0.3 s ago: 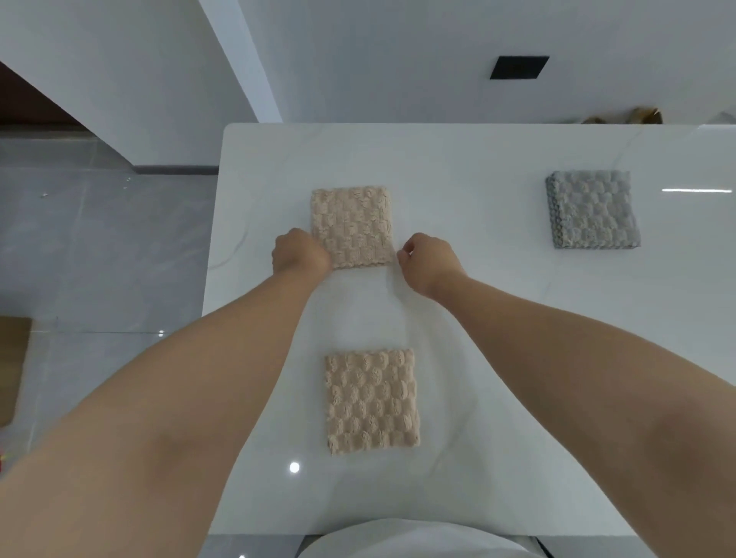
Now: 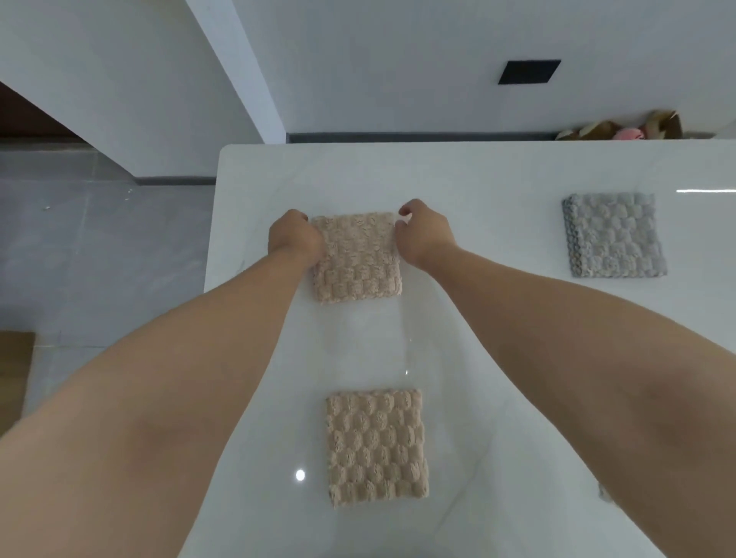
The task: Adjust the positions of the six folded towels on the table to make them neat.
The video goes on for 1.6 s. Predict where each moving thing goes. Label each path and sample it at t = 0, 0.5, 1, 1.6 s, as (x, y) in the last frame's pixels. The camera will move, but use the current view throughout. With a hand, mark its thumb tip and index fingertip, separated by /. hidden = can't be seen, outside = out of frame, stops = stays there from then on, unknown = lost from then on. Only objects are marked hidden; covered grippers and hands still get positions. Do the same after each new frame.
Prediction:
beige folded textured towel: (357, 257) (357, 239) stops
left hand: (309, 227)/(303, 224) (317, 196)/(320, 201) (339, 230)/(328, 225) (354, 261)/(327, 268)
right hand: (406, 220)/(404, 211) (390, 196)/(388, 202) (375, 230)/(385, 220) (371, 260)/(387, 258)

